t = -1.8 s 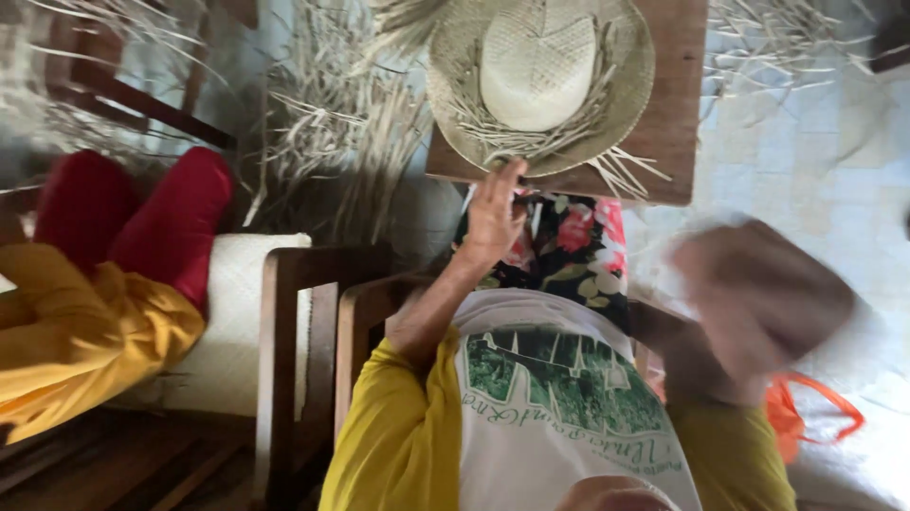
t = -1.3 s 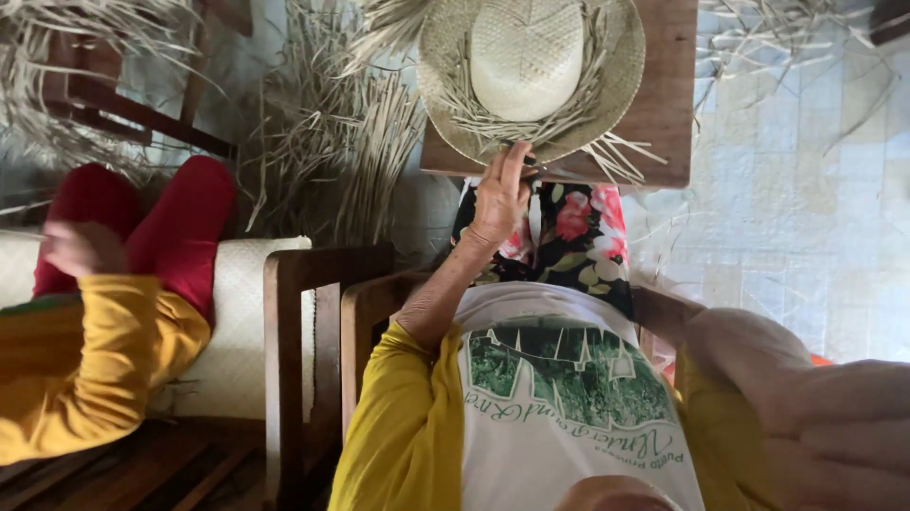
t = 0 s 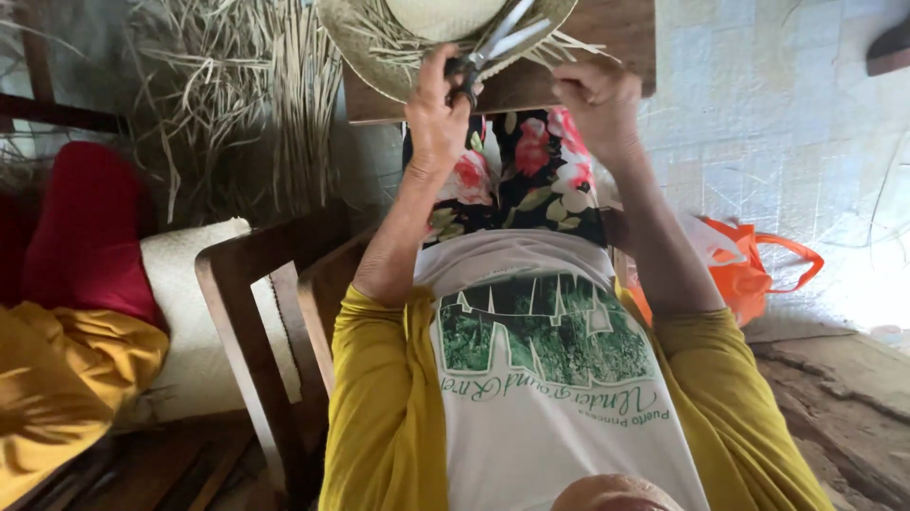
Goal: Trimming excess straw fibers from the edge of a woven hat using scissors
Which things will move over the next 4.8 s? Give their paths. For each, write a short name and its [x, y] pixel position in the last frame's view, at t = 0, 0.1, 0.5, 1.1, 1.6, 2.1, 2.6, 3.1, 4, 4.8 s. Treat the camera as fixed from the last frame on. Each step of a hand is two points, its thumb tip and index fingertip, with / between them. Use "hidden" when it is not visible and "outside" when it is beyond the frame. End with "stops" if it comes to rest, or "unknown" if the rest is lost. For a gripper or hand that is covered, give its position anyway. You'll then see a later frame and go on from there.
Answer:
woven straw hat: [445, 20] [449, 23] [453, 29] [456, 21] [443, 45] [442, 47] [444, 46] [440, 44] [438, 44] [434, 39]
black-handled scissors: [483, 54] [475, 56] [452, 57] [461, 63] [451, 140] [450, 116] [451, 112] [449, 106] [456, 100] [441, 137]
left hand: [458, 92]/[456, 51] [468, 90]/[453, 46] [448, 90]/[433, 47] [461, 98]/[445, 51] [432, 170]/[412, 173] [418, 140]/[415, 154] [433, 131]/[418, 145] [433, 137]/[417, 143] [435, 118]/[430, 134] [408, 160]/[411, 167]
right hand: [565, 72]/[549, 81] [552, 77]/[545, 76] [517, 98]/[535, 125] [514, 70]/[505, 87] [514, 81]/[509, 86] [510, 83]/[506, 96] [512, 84]/[511, 98] [511, 80]/[509, 89] [505, 78]/[504, 91] unknown

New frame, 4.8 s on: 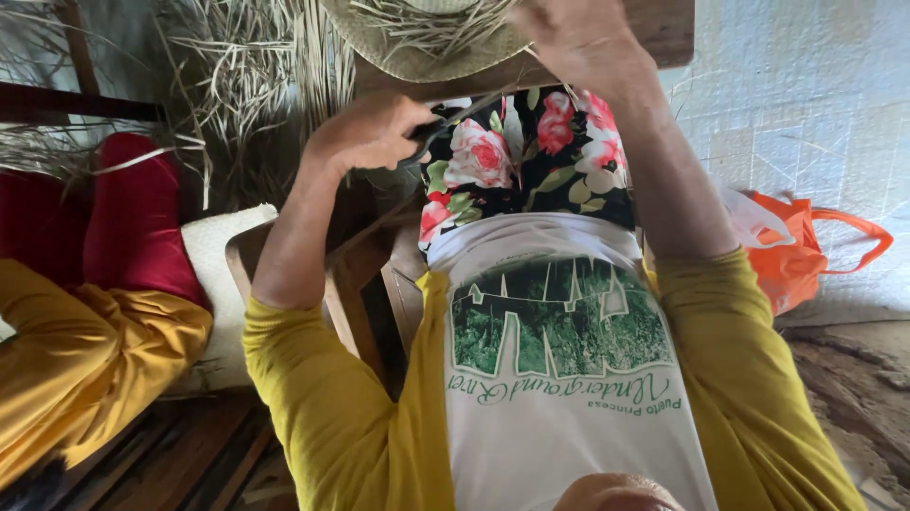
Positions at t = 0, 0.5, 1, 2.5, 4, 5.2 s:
woven straw hat: [434, 17] [438, 16] [447, 15] [446, 19] [452, 14] [445, 1]
black-handled scissors: [446, 122] [494, 60] [446, 25] [448, 94] [458, 89] [453, 136]
left hand: [414, 148]/[417, 155] [487, 58]/[477, 25] [482, 42]/[456, 16] [427, 115]/[429, 130] [440, 109]/[435, 124] [459, 177]/[457, 157]

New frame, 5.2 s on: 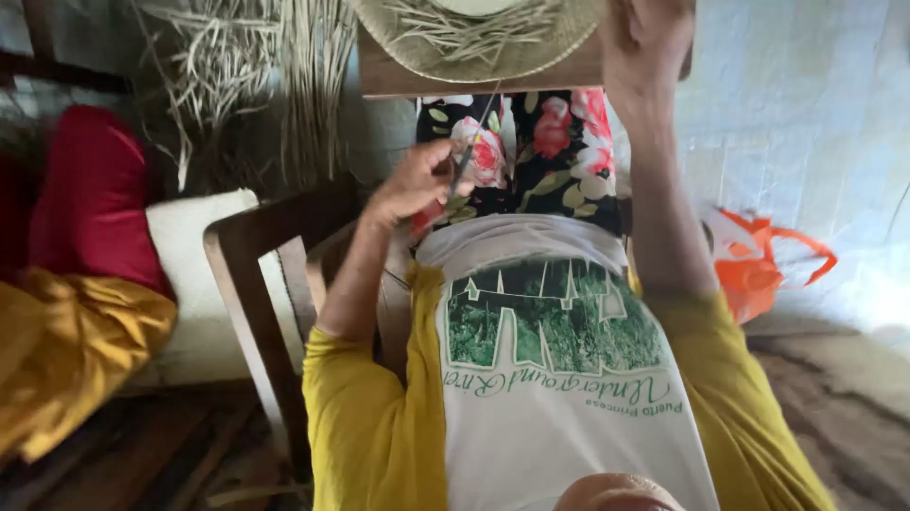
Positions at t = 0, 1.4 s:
woven straw hat: [475, 20] outside
black-handled scissors: [471, 146] [396, 239]
left hand: [474, 185]/[473, 166] [401, 236]/[395, 226]

